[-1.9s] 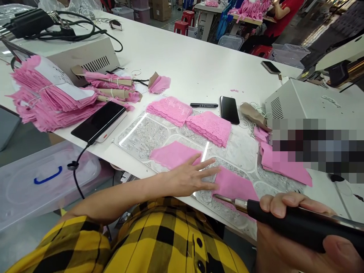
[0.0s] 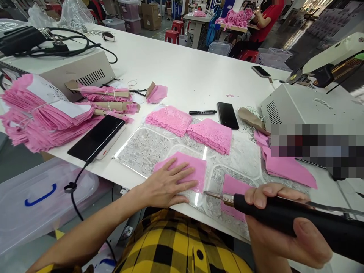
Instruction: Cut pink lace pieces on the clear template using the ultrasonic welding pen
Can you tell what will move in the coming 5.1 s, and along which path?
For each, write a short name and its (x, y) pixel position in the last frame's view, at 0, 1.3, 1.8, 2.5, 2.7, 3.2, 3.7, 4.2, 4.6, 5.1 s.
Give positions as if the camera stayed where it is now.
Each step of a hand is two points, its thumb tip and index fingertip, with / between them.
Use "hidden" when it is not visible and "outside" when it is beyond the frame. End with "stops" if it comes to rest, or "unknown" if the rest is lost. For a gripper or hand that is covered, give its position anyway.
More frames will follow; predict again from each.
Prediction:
black ultrasonic welding pen with metal tip: (293, 218) (288, 215) (244, 198) (187, 177) (185, 174) (181, 175) (191, 168) (187, 167) (232, 156) (230, 151)
left hand: (188, 202)/(197, 183) (190, 208)/(199, 184) (146, 173)/(164, 168) (142, 173)/(163, 171) (143, 174)/(163, 171) (142, 174)/(162, 171) (135, 172)/(155, 173) (137, 172)/(156, 173) (143, 170)/(160, 170) (166, 172)/(176, 168)
right hand: (296, 222)/(283, 196) (284, 212)/(275, 197) unknown

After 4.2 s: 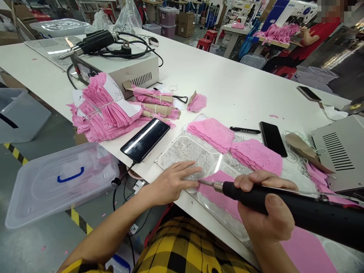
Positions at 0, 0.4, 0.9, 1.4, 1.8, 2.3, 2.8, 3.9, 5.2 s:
black ultrasonic welding pen with metal tip: (280, 204) (347, 207) (332, 196) (324, 192) (324, 198) (310, 194) (308, 196) (351, 210) outside
left hand: (179, 180)/(198, 186) (190, 180)/(207, 185) (210, 188)/(221, 186) (212, 188)/(221, 186) (205, 190)/(214, 187) (194, 193)/(206, 190) (192, 193)/(207, 192) (210, 194)/(220, 187) (217, 196)/(229, 191)
right hand: (267, 192)/(266, 188) (317, 186)/(315, 178) (307, 179)/(304, 172) (298, 176)/(299, 174) (301, 180)/(301, 176) (291, 180)/(291, 176) (290, 183)/(289, 178) (329, 190)/(324, 185) (343, 195)/(341, 193)

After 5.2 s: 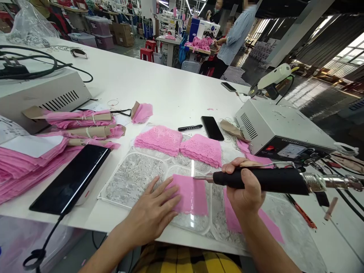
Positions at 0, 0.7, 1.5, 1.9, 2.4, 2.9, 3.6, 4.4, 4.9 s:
black ultrasonic welding pen with metal tip: (260, 180) (282, 186) (277, 186) (286, 194) (282, 194) (287, 199) (289, 201) (332, 204) (323, 203)
left hand: (174, 209)/(184, 197) (189, 214)/(195, 204) (188, 213)/(195, 203) (191, 223)/(198, 212) (189, 223)/(198, 212) (190, 224)/(199, 212) (190, 223)/(198, 212) (230, 225)/(234, 215) (231, 226)/(234, 213)
right hand: (243, 169)/(243, 168) (268, 174)/(263, 169) (258, 175)/(259, 173) (274, 187)/(270, 180) (267, 186)/(264, 181) (276, 191)/(267, 187) (274, 193)/(266, 187) (313, 192)/(305, 187) (300, 191)/(297, 186)

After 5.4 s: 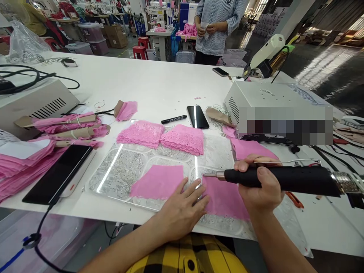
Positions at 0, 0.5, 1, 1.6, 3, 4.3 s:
black ultrasonic welding pen with metal tip: (276, 178) (341, 192) (350, 201) outside outside hidden
left hand: (205, 210)/(210, 198) (203, 205)/(211, 197) (203, 205)/(211, 197) (201, 204)/(210, 197) (199, 204)/(209, 197) unknown
right hand: (257, 169)/(257, 165) (315, 177)/(310, 172) (324, 186)/(318, 183) (351, 204)/(346, 198) outside unknown

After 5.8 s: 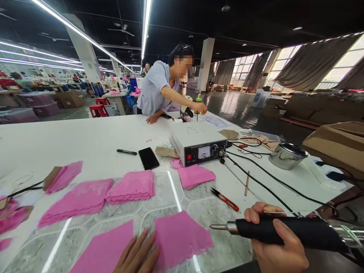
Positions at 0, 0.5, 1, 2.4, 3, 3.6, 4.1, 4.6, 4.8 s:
black ultrasonic welding pen with metal tip: (289, 231) (283, 226) (311, 245) (264, 226) (263, 225) (281, 235) (276, 235) (240, 222) (217, 214)
right hand: (274, 219)/(269, 216) (276, 214)/(265, 211) (298, 234)/(291, 227) (256, 222)/(251, 214) (253, 219)/(249, 213) (270, 228)/(263, 221) (268, 229)/(267, 227) (241, 220)/(241, 213) (207, 210)/(207, 203)

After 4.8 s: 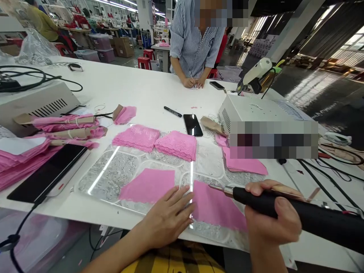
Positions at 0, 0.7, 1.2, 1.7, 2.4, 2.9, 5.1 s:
black ultrasonic welding pen with metal tip: (293, 212) (277, 201) (279, 202) (299, 209) (275, 207) (261, 200) hidden
left hand: (192, 217)/(196, 207) (193, 221)/(197, 210) (193, 220)/(197, 210) (193, 219)/(197, 209) (193, 225)/(196, 215) (192, 225)/(196, 215) unknown
right hand: (275, 201)/(276, 193) (258, 190)/(260, 184) (262, 189)/(264, 184) (279, 197)/(279, 192) (259, 199)/(259, 192) (247, 193)/(247, 187) unknown

